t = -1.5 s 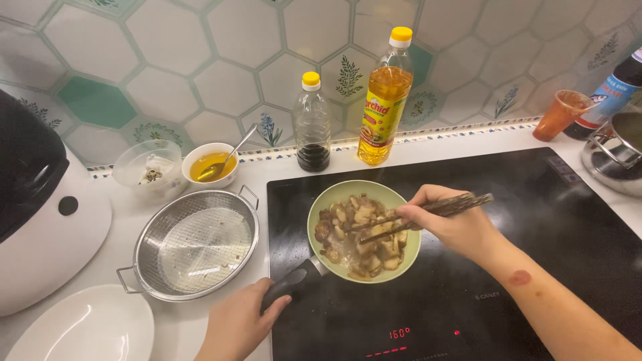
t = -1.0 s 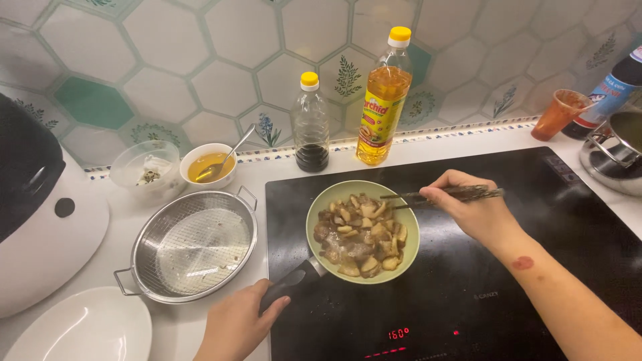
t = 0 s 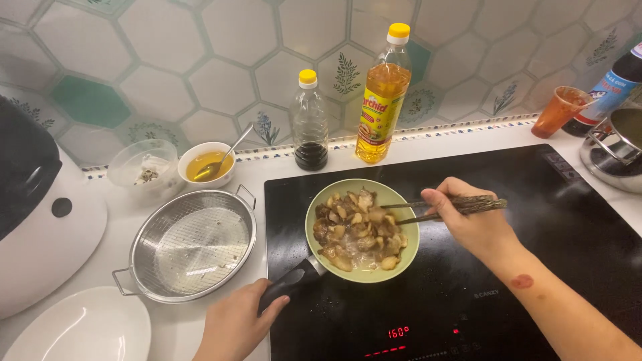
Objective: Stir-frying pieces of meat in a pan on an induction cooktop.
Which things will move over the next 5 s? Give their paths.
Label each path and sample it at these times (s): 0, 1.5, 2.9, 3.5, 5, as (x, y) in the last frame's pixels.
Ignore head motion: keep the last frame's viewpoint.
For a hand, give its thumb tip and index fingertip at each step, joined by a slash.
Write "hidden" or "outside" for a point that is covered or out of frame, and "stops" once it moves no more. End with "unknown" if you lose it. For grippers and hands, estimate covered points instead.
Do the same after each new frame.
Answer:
pair of dark wooden chopsticks: (443, 209) (412, 234) (441, 190) (406, 233) (437, 213)
right hand: (429, 195)/(431, 203) (399, 218)/(397, 226) (425, 181)/(426, 186) (394, 240)/(398, 236) (421, 203)/(421, 215)

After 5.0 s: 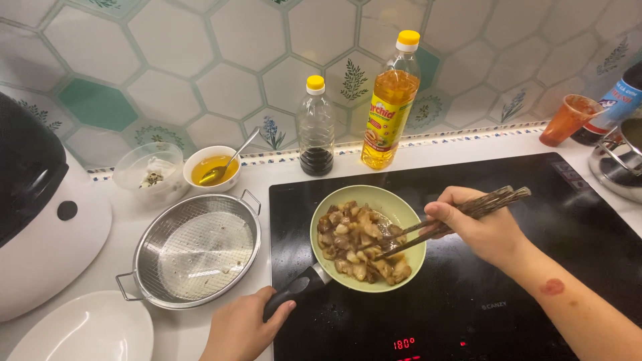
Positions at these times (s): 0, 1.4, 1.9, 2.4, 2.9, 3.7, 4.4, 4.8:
pair of dark wooden chopsticks: (446, 220) (461, 195) (432, 198) (396, 241) (441, 215) (430, 185) (413, 211) (441, 216)
left hand: (290, 306)/(274, 303) (289, 306)/(272, 304) (292, 305)/(275, 304) (290, 303)/(274, 295) (291, 304)/(274, 303) (290, 307)/(273, 299) (291, 306)/(275, 300) (297, 302)/(281, 286)
right hand: (430, 209)/(430, 221) (443, 182)/(437, 187) (415, 192)/(413, 195) (382, 238)/(384, 241) (422, 207)/(426, 215) (416, 179)/(416, 183) (401, 201)/(396, 206) (421, 202)/(425, 217)

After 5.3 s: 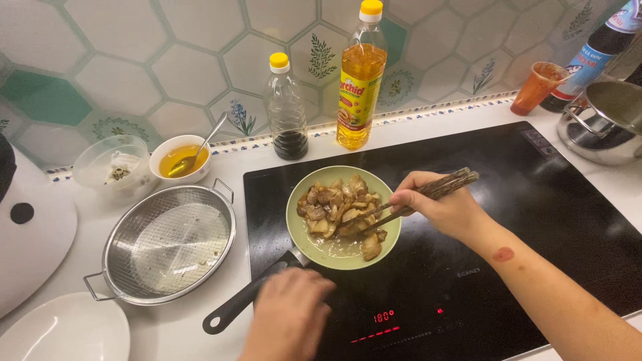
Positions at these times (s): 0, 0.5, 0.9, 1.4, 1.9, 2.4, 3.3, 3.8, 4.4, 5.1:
pair of dark wooden chopsticks: (409, 202) (423, 206) (386, 186) (366, 221) (379, 196) (387, 182) (412, 181) (415, 202) (411, 199) (399, 174)
pile of browned meat pieces: (341, 214) (343, 209) (340, 220) (328, 229) (334, 230) (337, 227) (338, 223) (332, 221) stops
left hand: (326, 313)/(328, 285) (406, 360)/(410, 348) (269, 290)/(252, 265) (269, 289)/(254, 297) (267, 288)/(252, 293) (268, 288)/(253, 295) (268, 287)/(251, 299) (268, 287)/(252, 301) (266, 289)/(251, 294) (268, 290)/(254, 293)
right hand: (395, 198)/(394, 204) (407, 201)/(405, 210) (376, 180)/(374, 181) (337, 228)/(343, 225) (364, 189)/(368, 195) (366, 176)/(366, 182) (389, 178)/(389, 183) (391, 203)/(394, 205) (391, 200)/(394, 204) (380, 172)/(378, 175)

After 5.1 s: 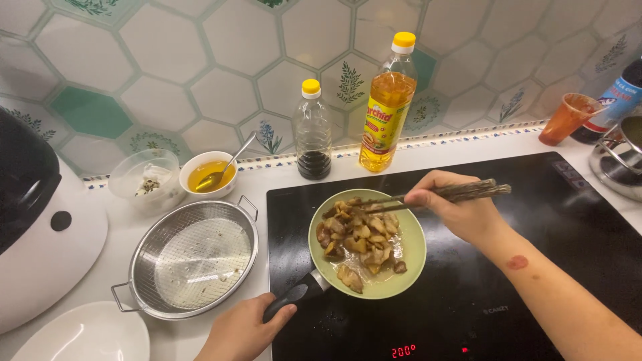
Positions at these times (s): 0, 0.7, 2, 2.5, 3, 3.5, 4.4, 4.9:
pair of dark wooden chopsticks: (431, 199) (412, 236) (410, 199) (383, 225) (424, 216) (406, 211) (429, 211) (446, 206)
pile of browned meat pieces: (359, 239) (363, 239) (364, 248) (363, 254) (363, 249) (365, 256) (364, 253) (364, 243)
left hand: (292, 308)/(277, 310) (292, 308)/(275, 310) (292, 305)/(274, 296) (290, 306)/(274, 307) (295, 309)/(275, 300) (296, 310)/(276, 304) (295, 308)/(276, 311) (293, 310)/(274, 305)
right hand: (412, 196)/(410, 199) (390, 244)/(394, 244) (395, 192)/(399, 200) (365, 221)/(366, 227) (402, 212)/(410, 222) (379, 212)/(387, 220) (409, 210)/(410, 218) (421, 204)/(419, 207)

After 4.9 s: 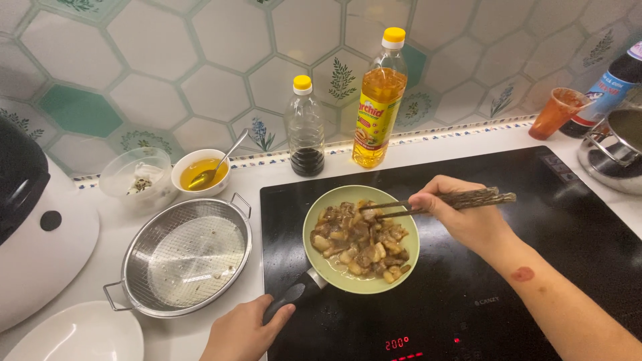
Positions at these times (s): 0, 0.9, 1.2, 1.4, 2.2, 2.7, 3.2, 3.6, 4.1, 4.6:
pair of dark wooden chopsticks: (439, 204) (441, 198) (445, 216) (424, 238) (401, 216) (432, 187) (392, 229) (431, 193) (381, 222) (434, 197)
right hand: (415, 201)/(413, 204) (425, 191)/(424, 195) (431, 211)/(431, 216) (413, 245)/(416, 243) (373, 207)/(381, 217) (406, 181)/(412, 189) (370, 225)/(373, 234) (407, 188)/(405, 193) (357, 216)/(360, 226) (413, 189)/(414, 195)

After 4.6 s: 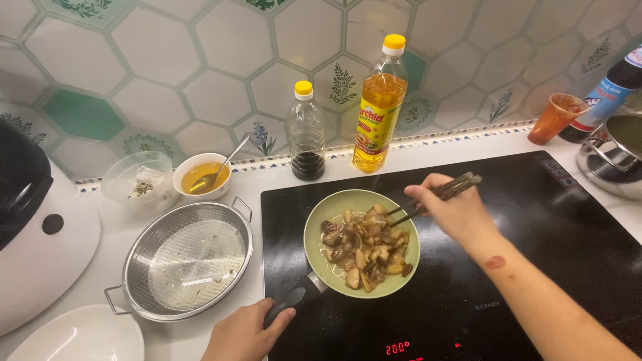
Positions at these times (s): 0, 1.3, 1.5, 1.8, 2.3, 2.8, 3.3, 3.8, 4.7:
pair of dark wooden chopsticks: (431, 200) (375, 203) (387, 207) (382, 251) (422, 219) (408, 224) (430, 227) (429, 200) (409, 196)
pile of browned meat pieces: (367, 246) (352, 259) (353, 262) (349, 259) (357, 250) (359, 242) (355, 250) (360, 242) (360, 251)
right hand: (411, 191)/(412, 197) (357, 199)/(359, 207) (367, 200)/(371, 212) (361, 246)/(364, 250) (403, 215)/(407, 220) (395, 229)/(396, 230) (409, 229)/(408, 234) (407, 198)/(406, 200) (385, 187)/(391, 194)

